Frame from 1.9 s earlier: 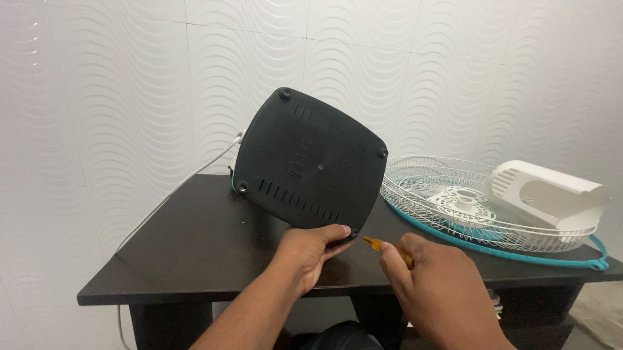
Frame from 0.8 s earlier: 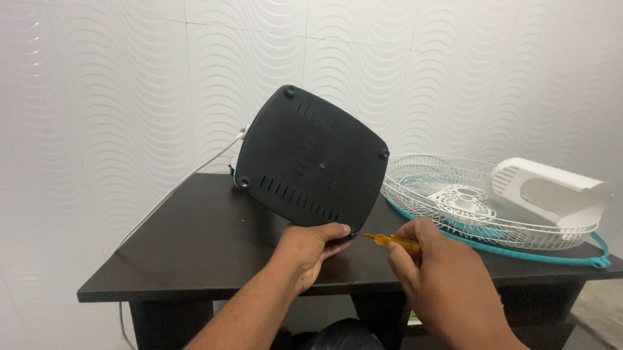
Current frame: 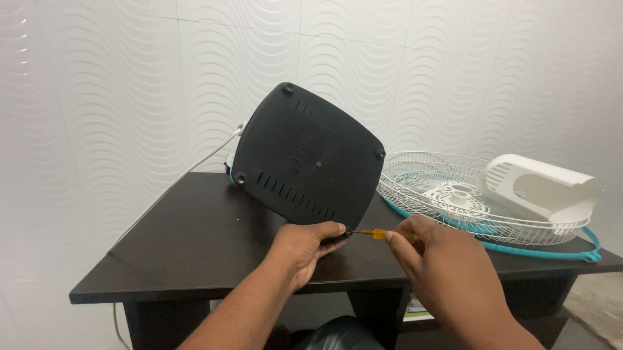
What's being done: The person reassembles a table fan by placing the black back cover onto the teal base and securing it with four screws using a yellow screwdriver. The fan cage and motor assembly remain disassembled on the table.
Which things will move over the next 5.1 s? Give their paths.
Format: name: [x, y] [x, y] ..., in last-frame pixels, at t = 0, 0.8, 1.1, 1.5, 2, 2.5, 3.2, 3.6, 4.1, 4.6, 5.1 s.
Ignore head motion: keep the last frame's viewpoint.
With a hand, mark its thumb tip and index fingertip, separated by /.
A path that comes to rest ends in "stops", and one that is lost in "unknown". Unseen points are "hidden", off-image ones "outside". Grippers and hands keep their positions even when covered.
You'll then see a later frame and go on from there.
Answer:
yellow screwdriver: [387, 235] [376, 237] [377, 240] [379, 245] [376, 247] [379, 241] [375, 244] [383, 244] [366, 247] stops
left hand: [342, 227]/[342, 229] [341, 216]/[331, 219] [341, 216]/[332, 221] [342, 219]/[334, 224] [340, 218]/[331, 221] [342, 218]/[329, 218] [340, 217]/[332, 222] [341, 218]/[331, 219] [341, 219]/[333, 222] [340, 218]/[330, 219] [341, 220]/[330, 225]
right hand: [386, 235]/[400, 242] [378, 246]/[394, 246] [376, 238]/[388, 252] [380, 260]/[393, 257] [378, 245]/[384, 262] [382, 250]/[378, 234] [373, 256]/[389, 249] [373, 245]/[383, 256] [371, 257]/[378, 261] [375, 265]/[379, 251] [368, 246]/[366, 254]

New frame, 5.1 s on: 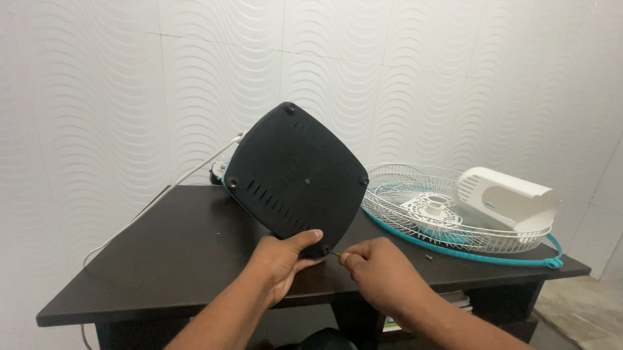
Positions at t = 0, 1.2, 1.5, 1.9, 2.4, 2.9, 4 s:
yellow screwdriver: [339, 256] [338, 252] [341, 253] [341, 254] [343, 258] [429, 263] [447, 257]
right hand: [344, 257]/[343, 265] [339, 255]/[346, 266] [340, 250]/[343, 267] [346, 251]/[339, 267] [352, 253]/[339, 267] [426, 273]/[438, 264] [454, 259]/[458, 253]

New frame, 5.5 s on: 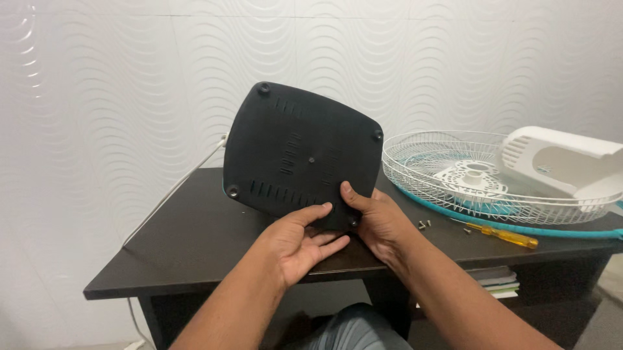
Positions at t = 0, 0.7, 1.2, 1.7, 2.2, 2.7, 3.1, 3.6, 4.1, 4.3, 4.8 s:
teal table fan body with black bottom cover: [303, 157] [283, 188] [281, 188] [282, 190] [284, 191] [283, 181] [276, 162] [284, 161] [281, 164] [277, 165] [275, 164]
left hand: [326, 206]/[333, 212] [259, 96]/[237, 85] [273, 189]/[254, 137] [274, 192]/[256, 145] [266, 199]/[243, 137] [256, 196]/[227, 139] [244, 196]/[222, 144] [248, 191]/[242, 159] [232, 209]/[248, 174] [232, 208]/[245, 176] [236, 199]/[246, 177]
right hand: [344, 181]/[332, 181] [329, 194]/[330, 185] [321, 196]/[328, 175] [321, 204]/[332, 189] [320, 214]/[339, 198] [315, 213]/[339, 176] [318, 215]/[337, 174] [333, 227]/[328, 197] [310, 242]/[313, 202] [298, 247]/[309, 201] [289, 245]/[310, 193]

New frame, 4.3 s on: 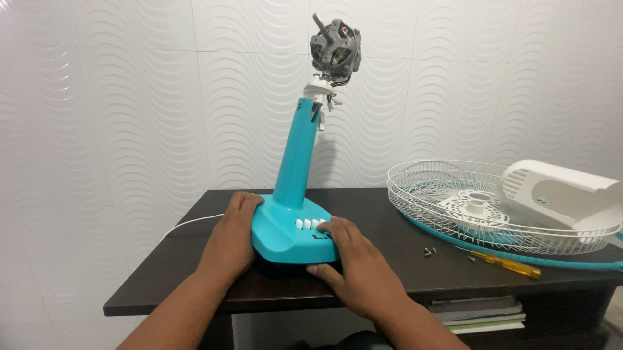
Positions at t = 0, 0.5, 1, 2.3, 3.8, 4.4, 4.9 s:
left hand: [246, 230]/[260, 200] [251, 221]/[260, 200] [239, 220]/[242, 208] [301, 254]/[287, 223] [308, 250]/[286, 207] [308, 249]/[280, 210] [307, 252]/[288, 228]
right hand: [310, 269]/[321, 225] [302, 267]/[321, 217] [298, 268]/[321, 221] [291, 265]/[315, 210] [294, 265]/[318, 219] [296, 266]/[299, 225] [295, 265]/[319, 209]

